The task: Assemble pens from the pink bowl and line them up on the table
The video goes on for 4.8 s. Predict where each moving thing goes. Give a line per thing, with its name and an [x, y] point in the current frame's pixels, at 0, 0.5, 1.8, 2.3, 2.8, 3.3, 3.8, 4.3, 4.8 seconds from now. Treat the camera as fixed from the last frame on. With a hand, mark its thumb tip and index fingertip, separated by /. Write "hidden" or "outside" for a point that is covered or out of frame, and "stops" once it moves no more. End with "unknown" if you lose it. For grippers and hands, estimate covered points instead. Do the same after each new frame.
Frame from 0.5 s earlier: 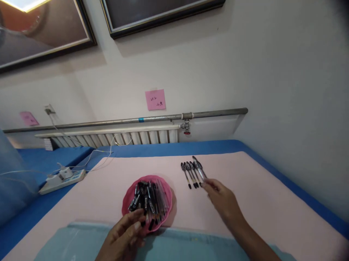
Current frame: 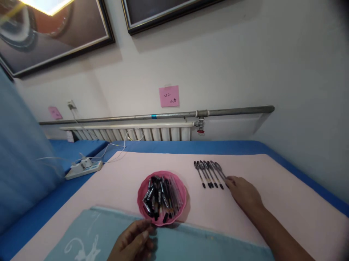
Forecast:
clear pen barrel with black grip: hidden hidden [202, 194] [201, 193] [177, 211] [172, 215] [175, 219] [176, 219] [178, 222]
thin black ink refill: hidden hidden hidden hidden [149, 184] [150, 187] [149, 188] [150, 189] [149, 191]
left hand: [149, 230]/[150, 222] [163, 201]/[167, 201] [165, 194]/[165, 195] [167, 195]/[168, 198] [153, 185]/[151, 187] [157, 189]/[151, 189] [157, 190]/[151, 189] [157, 190]/[151, 191] [156, 191]/[151, 193]
right hand: [226, 178]/[223, 181] [216, 179]/[211, 179] [200, 187]/[200, 197] [199, 189]/[200, 198] [181, 219]/[182, 227] [178, 226]/[177, 232] [179, 227]/[181, 234] [179, 226]/[181, 233] [179, 226]/[176, 224]

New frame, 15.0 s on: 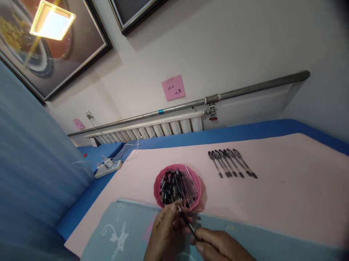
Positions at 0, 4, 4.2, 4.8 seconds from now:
clear pen barrel with black grip: [191, 228] hidden hidden [218, 214]
small black pen end plug: hidden hidden [182, 213] [193, 223]
left hand: [178, 204]/[182, 206] [180, 200]/[178, 200] [184, 214]/[183, 206] [194, 222]/[192, 220]

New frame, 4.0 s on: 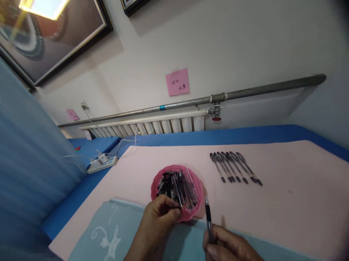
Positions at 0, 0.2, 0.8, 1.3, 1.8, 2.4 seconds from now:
small black pen end plug: hidden [182, 224] [195, 235] stops
left hand: [180, 208]/[178, 207] [186, 226]/[184, 214] [197, 237]/[193, 231] [200, 239]/[192, 235] [198, 230]/[197, 248] [195, 227]/[197, 234]

